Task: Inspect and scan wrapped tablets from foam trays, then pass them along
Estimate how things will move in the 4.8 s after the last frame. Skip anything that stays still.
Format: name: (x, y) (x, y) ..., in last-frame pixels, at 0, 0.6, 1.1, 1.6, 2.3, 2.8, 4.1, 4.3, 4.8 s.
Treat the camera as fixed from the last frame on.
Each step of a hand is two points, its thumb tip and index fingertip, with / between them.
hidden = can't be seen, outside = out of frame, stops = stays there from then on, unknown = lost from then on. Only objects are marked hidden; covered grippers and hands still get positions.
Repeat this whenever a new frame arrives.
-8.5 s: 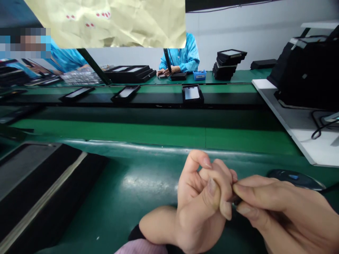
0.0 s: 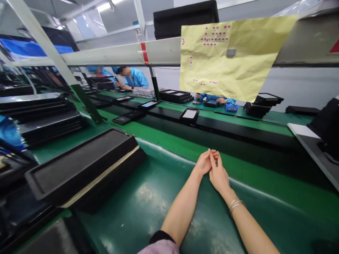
left hand: (210, 149)/(215, 150) (212, 150)/(217, 151) (214, 151)/(218, 151) (207, 146)/(219, 150) (217, 166)/(224, 153) (207, 147)/(224, 151) (201, 146)/(219, 148) (201, 144)/(212, 145) (168, 134)/(165, 132)

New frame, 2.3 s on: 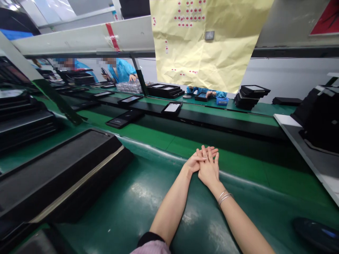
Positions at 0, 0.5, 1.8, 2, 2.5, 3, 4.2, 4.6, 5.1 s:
black tablet: (126, 117) (126, 117) (126, 117) (126, 117) (126, 117) hidden (242, 220) stops
black foam tray: (125, 119) (125, 119) (125, 119) (125, 119) (125, 119) hidden (248, 228) stops
left hand: (206, 161)/(213, 148) (196, 143)/(214, 146) (190, 142)/(209, 143) (190, 140)/(201, 141) (157, 132)/(153, 130) unknown
right hand: (201, 165)/(197, 151) (200, 168)/(195, 151) (201, 168)/(195, 153) (204, 168)/(199, 153) (204, 166)/(200, 155) (204, 165)/(199, 159) (245, 191)/(235, 186) (234, 198)/(235, 191) (233, 200)/(238, 196)

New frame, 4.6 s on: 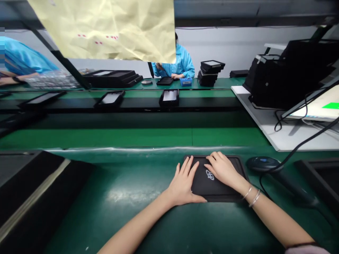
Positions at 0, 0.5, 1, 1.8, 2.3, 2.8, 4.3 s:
black tablet: (216, 178) (216, 181) (191, 185) (193, 177) (193, 173) (196, 173) (215, 188)
black foam tray: (218, 180) (218, 181) (212, 184) stops
left hand: (205, 204)/(198, 162) (206, 197)/(198, 161) (175, 153)/(182, 161) (183, 163)/(182, 162) (182, 164)/(185, 161) (183, 163)/(183, 159) (197, 209)/(199, 156)
right hand: (206, 165)/(206, 159) (205, 168)/(209, 162) (212, 176)/(206, 178) (189, 158)/(187, 158) (189, 159)/(186, 159) (189, 158)/(185, 159) (239, 167)/(235, 163)

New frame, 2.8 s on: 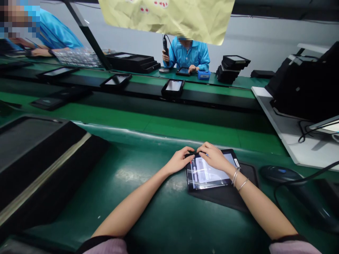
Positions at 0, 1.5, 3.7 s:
black tablet: (213, 170) (246, 185) (226, 222)
left hand: (194, 157)/(194, 153) (237, 210)/(232, 152) (174, 198)/(173, 193)
right hand: (201, 153)/(196, 153) (258, 172)/(252, 167) outside/(287, 216)

